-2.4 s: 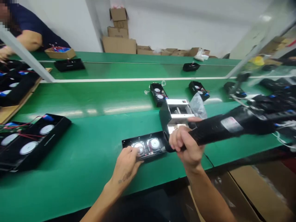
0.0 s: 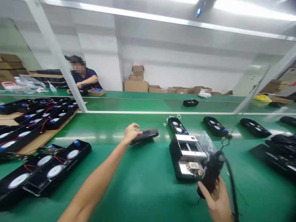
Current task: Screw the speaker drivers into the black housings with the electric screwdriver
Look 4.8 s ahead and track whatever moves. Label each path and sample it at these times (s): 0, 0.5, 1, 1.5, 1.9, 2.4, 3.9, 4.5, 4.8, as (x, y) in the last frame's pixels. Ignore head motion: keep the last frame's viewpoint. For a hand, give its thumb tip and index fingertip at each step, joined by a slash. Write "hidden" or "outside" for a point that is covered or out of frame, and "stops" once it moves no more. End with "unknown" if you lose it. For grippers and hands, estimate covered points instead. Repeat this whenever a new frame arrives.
black electric screwdriver: (211, 174) (205, 169) (196, 163) (196, 163) (196, 163) (196, 163) (196, 163) (196, 163) (201, 158)
black speaker housing: (61, 165) (61, 165) (93, 172) (147, 185) (148, 187) (149, 186) (146, 178) (147, 180) (148, 187)
left hand: (142, 129)/(140, 128) (108, 155)/(108, 149) (118, 180)/(119, 168) (119, 193)/(124, 187) (134, 204)/(133, 180) (134, 201)/(145, 183) (141, 186)/(145, 171) (141, 194)/(142, 184) (137, 199)/(142, 199)

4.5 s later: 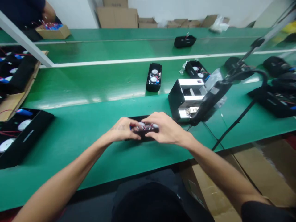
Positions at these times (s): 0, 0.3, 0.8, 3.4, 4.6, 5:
black electric screwdriver: (209, 103) (209, 100) (292, 92) hidden (232, 123) (220, 113)
black speaker housing: (146, 128) (148, 132) (153, 130) (149, 130) (138, 90) (132, 73)
left hand: (140, 138)/(141, 131) (138, 142)/(143, 142) (142, 141)/(145, 139) (149, 140)/(148, 142) (137, 101)/(135, 96) (89, 116)/(83, 106)
right hand: (150, 130)/(146, 122) (196, 108)/(201, 105) (236, 92)/(249, 87) unknown

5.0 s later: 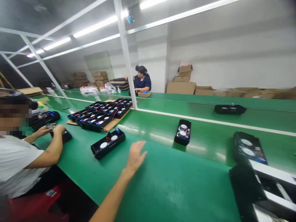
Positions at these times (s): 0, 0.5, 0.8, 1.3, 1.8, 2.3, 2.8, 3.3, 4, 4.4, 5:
black speaker housing: (109, 143) (132, 161) (184, 194) (195, 203) (193, 205) (195, 196) (191, 191) (191, 191) (191, 204) (188, 202) (196, 208)
left hand: (145, 151)/(145, 142) (152, 172)/(151, 159) outside (168, 199)/(170, 185) (172, 205)/(187, 201) (183, 205)/(188, 191) (184, 197)/(188, 182) (185, 197)/(186, 184) (178, 208)/(185, 213) (173, 204)/(183, 210) (182, 214)/(190, 219)

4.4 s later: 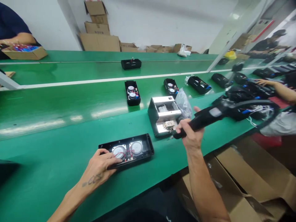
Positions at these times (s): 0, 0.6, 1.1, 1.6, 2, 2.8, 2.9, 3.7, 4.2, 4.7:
black electric screwdriver: (203, 119) (206, 126) (168, 137) (167, 138) (161, 150) (193, 120) (191, 126) (139, 141) (136, 143) (133, 147)
black speaker housing: (127, 151) (131, 152) (128, 153) (128, 153) (127, 153) (130, 152) (129, 151) (120, 153) stops
left hand: (113, 164)/(121, 162) (121, 165)/(126, 163) (121, 164)/(127, 163) (122, 164)/(127, 163) (123, 165)/(127, 163) (125, 162)/(127, 160) (125, 162)/(127, 160) (129, 160)/(130, 162) (127, 160)/(129, 163) (126, 162)/(128, 165)
right hand: (180, 121)/(189, 113) (171, 134)/(180, 117) (140, 150)/(148, 129) (139, 150)/(146, 133) (133, 156)/(141, 155) (169, 122)/(175, 115) (163, 129)/(169, 120) (113, 155)/(119, 144) (113, 156)/(118, 148) (113, 158)/(118, 149)

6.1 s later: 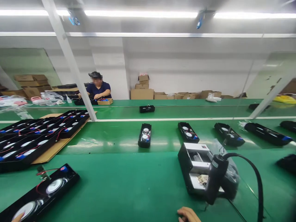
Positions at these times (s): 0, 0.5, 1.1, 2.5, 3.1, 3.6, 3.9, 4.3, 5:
black speaker housing: hidden (118, 199) (152, 208) (165, 205) (159, 199) (160, 198) (160, 198) (160, 196) (164, 194)

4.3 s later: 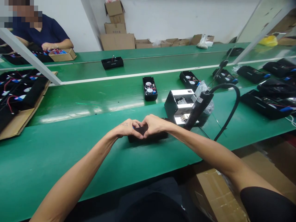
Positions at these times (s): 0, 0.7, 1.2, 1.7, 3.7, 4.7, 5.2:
black electric screwdriver: (198, 110) (198, 110) (198, 110) (198, 109) hidden (243, 93) (224, 101)
black speaker housing: (148, 133) (151, 132) (151, 137) stops
left hand: (143, 138)/(138, 136) (143, 144)/(140, 138) (144, 147)/(147, 142) (145, 148)/(148, 148) (154, 147)/(147, 147) stops
right hand: (144, 138)/(144, 132) (145, 142)/(145, 137) (149, 147)/(145, 146) (190, 113)/(195, 111) unknown

